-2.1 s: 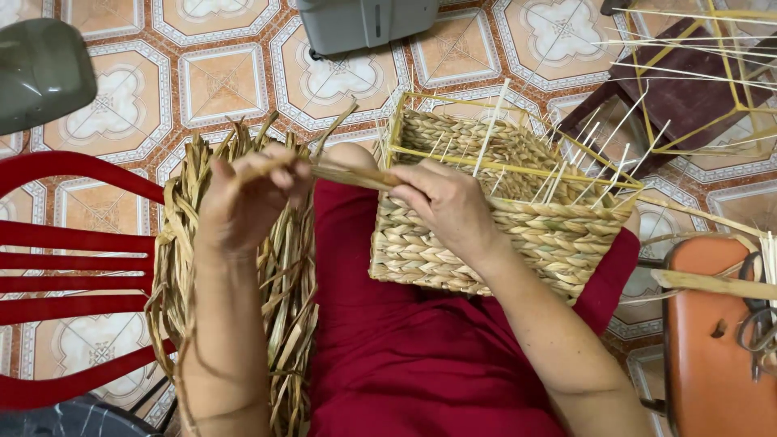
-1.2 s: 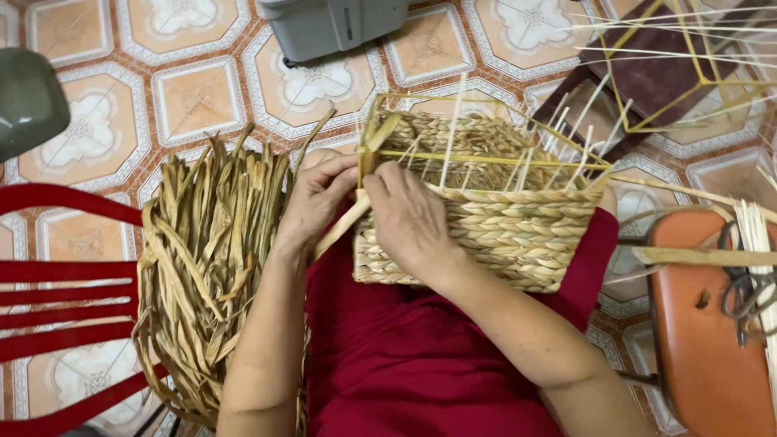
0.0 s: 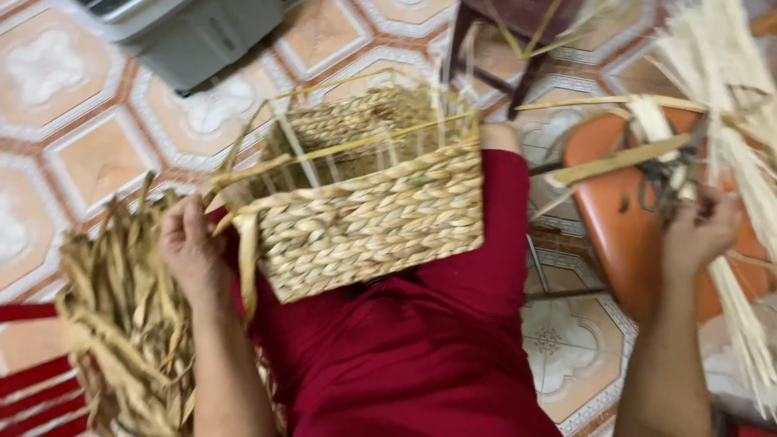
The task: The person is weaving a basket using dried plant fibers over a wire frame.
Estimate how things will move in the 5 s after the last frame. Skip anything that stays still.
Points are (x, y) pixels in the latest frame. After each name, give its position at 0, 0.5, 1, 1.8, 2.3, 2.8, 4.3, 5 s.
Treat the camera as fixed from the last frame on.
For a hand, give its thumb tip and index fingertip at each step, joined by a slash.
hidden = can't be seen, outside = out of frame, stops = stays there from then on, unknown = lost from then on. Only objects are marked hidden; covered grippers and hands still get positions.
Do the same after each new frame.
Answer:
large grey metal scissors: (680, 170) hidden hidden (407, 214) (400, 220) (399, 223) (363, 243) (380, 229)
long tan dried fiber strand: (231, 180) (173, 240) (191, 220) stops
left hand: (185, 204)/(194, 208) (136, 241)/(162, 226) (282, 252)/(260, 234) (330, 230)/(316, 219) (332, 220)/(318, 216) (302, 215)/(296, 210) (302, 250)/(291, 247) (269, 235)/(261, 223)

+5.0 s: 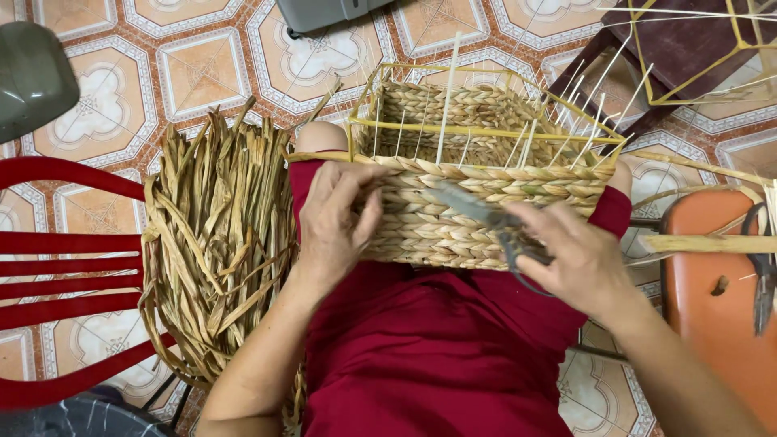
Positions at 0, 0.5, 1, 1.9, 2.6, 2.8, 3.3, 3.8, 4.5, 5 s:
large grey metal scissors: (500, 222) (501, 179) (503, 181) (515, 189) (523, 196) (535, 221) (565, 205) (558, 206) (577, 199) (576, 209)
left hand: (377, 190)/(375, 176) (450, 125)/(444, 111) (461, 122)/(447, 115) (432, 97)/(432, 95) (472, 136)/(461, 128) (465, 109)/(450, 109) (509, 137)/(514, 120) (520, 130)/(511, 127) (535, 121)/(522, 134) (537, 101)/(532, 108)
right hand: (513, 254)/(513, 204) (518, 220)/(517, 166) (520, 222)/(517, 165) (515, 236)/(523, 172) (534, 235)/(538, 187) (556, 258)/(551, 206) (573, 248)/(587, 200) (574, 247)/(580, 196) (579, 249)/(602, 190) (591, 252)/(603, 204)

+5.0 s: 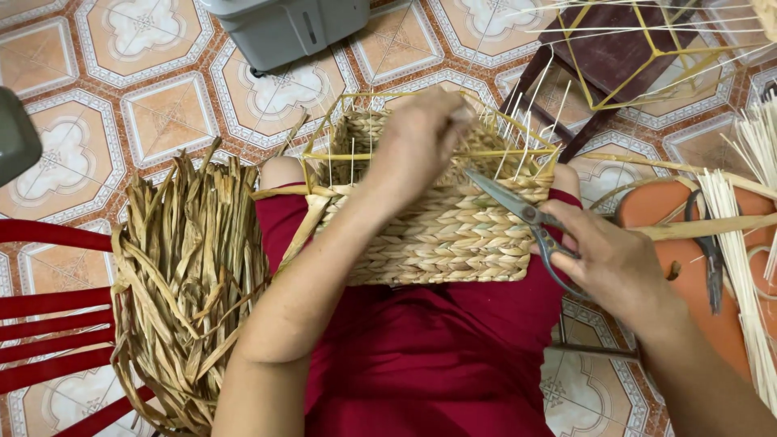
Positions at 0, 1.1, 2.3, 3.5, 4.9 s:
woven basket on wire frame: (427, 192) (429, 188) (421, 183) (422, 183) (459, 194)
large grey metal scissors: (532, 216) hidden (758, 310) stops
wide pale dried fiber strip: (707, 226) (707, 226) (707, 226) (707, 226) (719, 243)
left hand: (474, 124)/(472, 130) (370, 209)/(382, 182) (376, 210)/(391, 180) (451, 165)/(446, 165) (493, 258)/(514, 244)

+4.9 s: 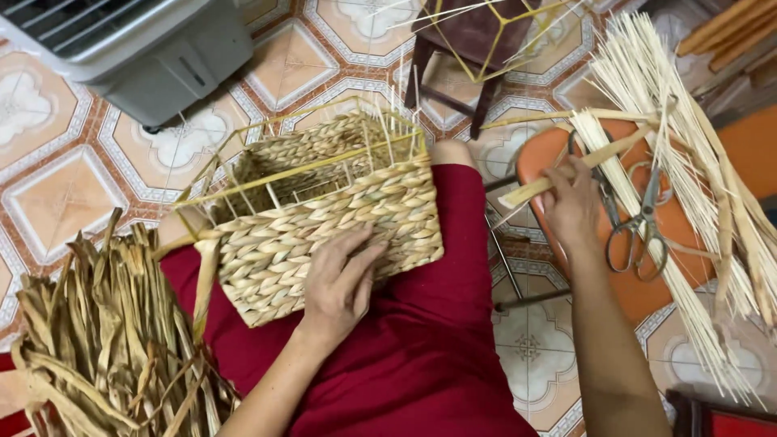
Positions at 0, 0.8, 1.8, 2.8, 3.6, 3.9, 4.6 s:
woven basket on wire frame: (316, 212) (298, 218) (286, 218) stops
wide pale dried fiber strip: (573, 170) hidden (351, 243) (375, 238) (378, 250) (382, 251) (365, 235)
left hand: (371, 260)/(379, 241) (389, 263)/(398, 244) (345, 267)/(324, 241) (357, 248)/(353, 251) (354, 245)/(350, 246) (347, 250)/(342, 249) (333, 232)/(347, 219)

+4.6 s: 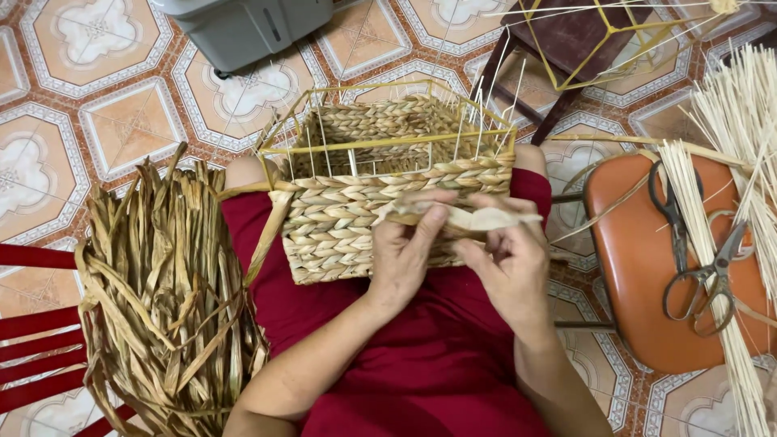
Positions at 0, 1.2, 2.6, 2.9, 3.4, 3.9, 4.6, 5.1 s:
wide pale dried fiber strip: (452, 220) (433, 203) (412, 199) (407, 204) (402, 206) (396, 204) (349, 181) (411, 192)
left hand: (434, 207)/(448, 198) (441, 203)/(456, 201) (465, 218)/(469, 211) (463, 216)/(469, 214) (463, 215)/(466, 213) (462, 214)/(466, 209) (364, 172)/(370, 174) (445, 225)/(448, 225)
right hand: (476, 231)/(482, 202) (515, 206)/(514, 196) (504, 212)/(505, 197) (485, 219)/(489, 211) (484, 219)/(490, 209) (485, 220)/(490, 208) (749, 252)/(756, 278) (695, 300)/(703, 285)

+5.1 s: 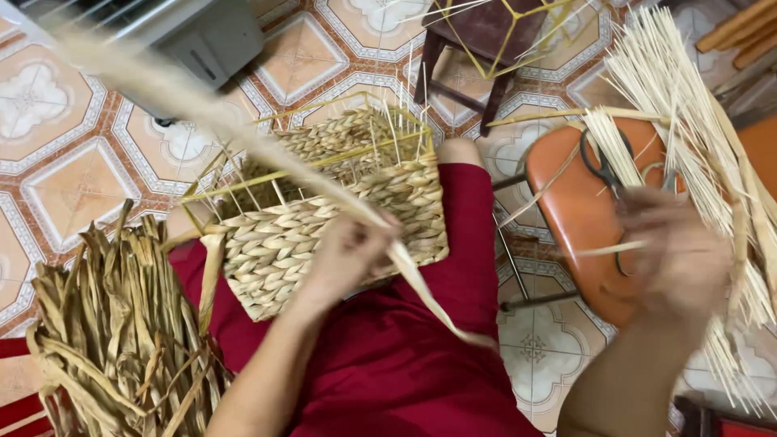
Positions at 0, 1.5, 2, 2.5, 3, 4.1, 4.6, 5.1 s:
large grey metal scissors: (660, 229) (660, 229) (667, 225) (679, 240) (556, 302) (495, 243) (452, 277) (495, 226)
wide pale dried fiber strip: (352, 206) (439, 219) (401, 191) (400, 196) (417, 208) (424, 220) (357, 225) (372, 235)
left hand: (391, 232)/(396, 231) (462, 216)/(472, 192) (400, 189)/(417, 198) (399, 195)/(414, 201) (419, 207)/(432, 212) (427, 214)/(439, 225) (321, 157)/(351, 158) (173, 178)/(212, 164)
right hand: (640, 260)/(647, 244) (546, 193)/(538, 178) (660, 233)/(680, 228) (670, 259)/(692, 251) (557, 275)/(536, 251) (489, 281)/(481, 235) (442, 310)/(440, 265) (477, 262)/(479, 222)

